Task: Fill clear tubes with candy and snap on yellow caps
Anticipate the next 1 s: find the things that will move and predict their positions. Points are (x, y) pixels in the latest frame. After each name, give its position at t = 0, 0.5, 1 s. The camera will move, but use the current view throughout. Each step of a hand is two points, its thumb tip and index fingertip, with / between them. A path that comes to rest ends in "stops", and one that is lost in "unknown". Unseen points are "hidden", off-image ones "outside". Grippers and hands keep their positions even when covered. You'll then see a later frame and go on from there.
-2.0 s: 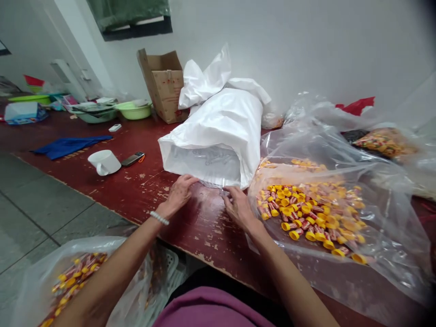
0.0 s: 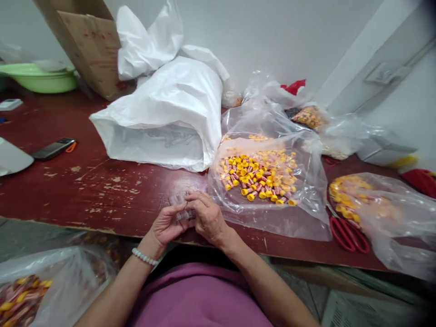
bunch of clear tubes: (181, 205) (191, 203) (198, 207)
left hand: (187, 205)/(190, 197) (202, 206)/(205, 196) (213, 214)/(211, 202)
right hand: (197, 211)/(183, 208) (250, 194)/(251, 192) (236, 199)/(233, 197)

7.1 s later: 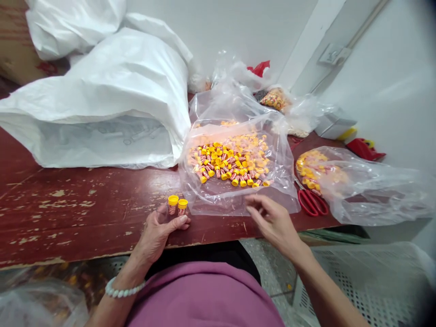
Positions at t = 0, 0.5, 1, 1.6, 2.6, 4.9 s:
bunch of clear tubes: (176, 212) (177, 213) (183, 220) (182, 216) (180, 223) hidden
yellow cap with candy: (183, 205) (185, 206) (189, 206) (195, 206) (184, 214) hidden
yellow cap with candy: (173, 202) (175, 203) (181, 202) (188, 202) hidden hidden
yellow cap with candy: hidden hidden (188, 214) (175, 209) (173, 214) hidden
left hand: (188, 217)/(180, 213) (189, 219)/(186, 209) (200, 225)/(198, 216) (198, 222)/(195, 222) (198, 227)/(197, 218) (16, 235)/outside
right hand: (249, 206)/(245, 200) (223, 176)/(223, 172) (195, 218)/(179, 205) (202, 219)/(190, 194) (181, 242)/(180, 210) (172, 218)/(166, 212)

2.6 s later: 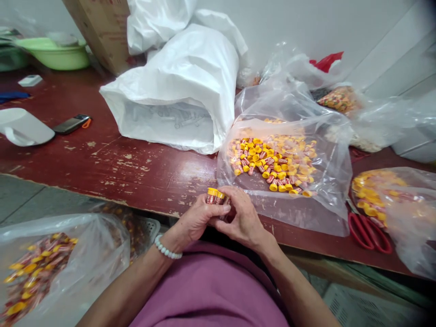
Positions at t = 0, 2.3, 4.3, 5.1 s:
bunch of clear tubes: hidden hidden (194, 139) (194, 162)
left hand: (233, 211)/(232, 203) (108, 177)/(101, 167) (197, 142)/(199, 135) (187, 155)/(188, 141)
right hand: (213, 220)/(218, 192) (207, 197)/(202, 191) (209, 198)/(204, 192) (212, 195)/(207, 191)

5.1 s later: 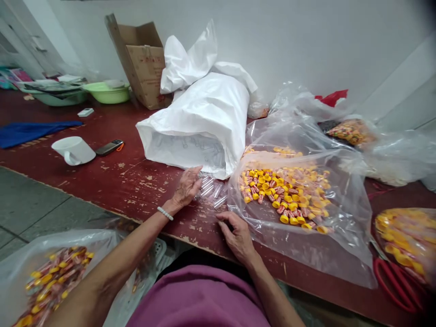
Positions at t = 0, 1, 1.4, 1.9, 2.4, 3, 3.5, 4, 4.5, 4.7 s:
bunch of clear tubes: (206, 187) (180, 193) (170, 193) (153, 202) (183, 180) (206, 214) (210, 220) (209, 216) (216, 222) (214, 223)
left hand: (201, 181)/(203, 168) (180, 206)/(184, 189) (172, 202)/(168, 193) (155, 204)/(155, 196) (189, 181)/(178, 175) (213, 224)/(213, 209) (220, 226)/(220, 209) (221, 224)/(218, 207) (228, 233)/(229, 216) (227, 235)/(228, 217)
right hand: (222, 222)/(217, 218) (222, 210)/(218, 205) (218, 212)/(216, 201) (222, 209)/(222, 198) (223, 210)/(228, 196) (216, 218)/(216, 202) (239, 212)/(233, 201) (254, 192)/(253, 192) (235, 218)/(233, 205) (241, 221)/(233, 215)

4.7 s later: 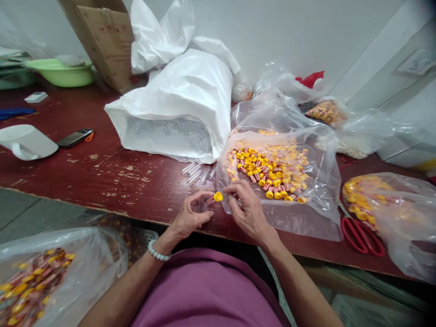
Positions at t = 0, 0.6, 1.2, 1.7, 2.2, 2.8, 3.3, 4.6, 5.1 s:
bunch of clear tubes: (203, 204) (204, 201) (212, 205) (213, 204) (212, 205) (215, 208) (212, 207) hidden hidden
yellow cap with candy: hidden hidden hidden hidden hidden (221, 204) (209, 203) hidden hidden
left hand: (217, 214)/(217, 198) (218, 209)/(216, 194) (224, 213)/(225, 197) (221, 214)/(223, 201) (220, 212)/(224, 197) (222, 213)/(228, 205) (222, 215)/(225, 202) (50, 276)/(36, 281) (148, 190)/(148, 182)
right hand: (229, 198)/(221, 194) (250, 175)/(249, 170) (222, 201)/(221, 189) (233, 196)/(231, 188) (261, 180)/(262, 179) (225, 209)/(213, 197) (214, 226)/(213, 197) (202, 211)/(197, 199) (205, 207)/(199, 201)

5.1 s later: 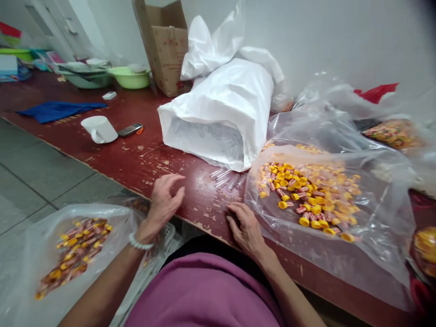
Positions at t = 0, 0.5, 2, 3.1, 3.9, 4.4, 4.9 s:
bunch of clear tubes: (223, 177) (225, 176) (229, 197) (232, 203) (226, 197) (234, 209) (238, 215)
yellow cap with candy: hidden hidden hidden hidden hidden (287, 200) (252, 218)
left hand: (181, 187)/(182, 179) (222, 181)/(222, 172) (233, 199)/(232, 199) (231, 198)/(239, 190) (243, 206)/(232, 197) (255, 225)/(242, 211) (252, 233)/(246, 219)
right hand: (231, 216)/(226, 207) (232, 217)/(226, 208) (229, 207)/(230, 195) (247, 209)/(248, 200) (259, 210)/(253, 201) (284, 202)/(285, 196) (249, 230)/(251, 219)

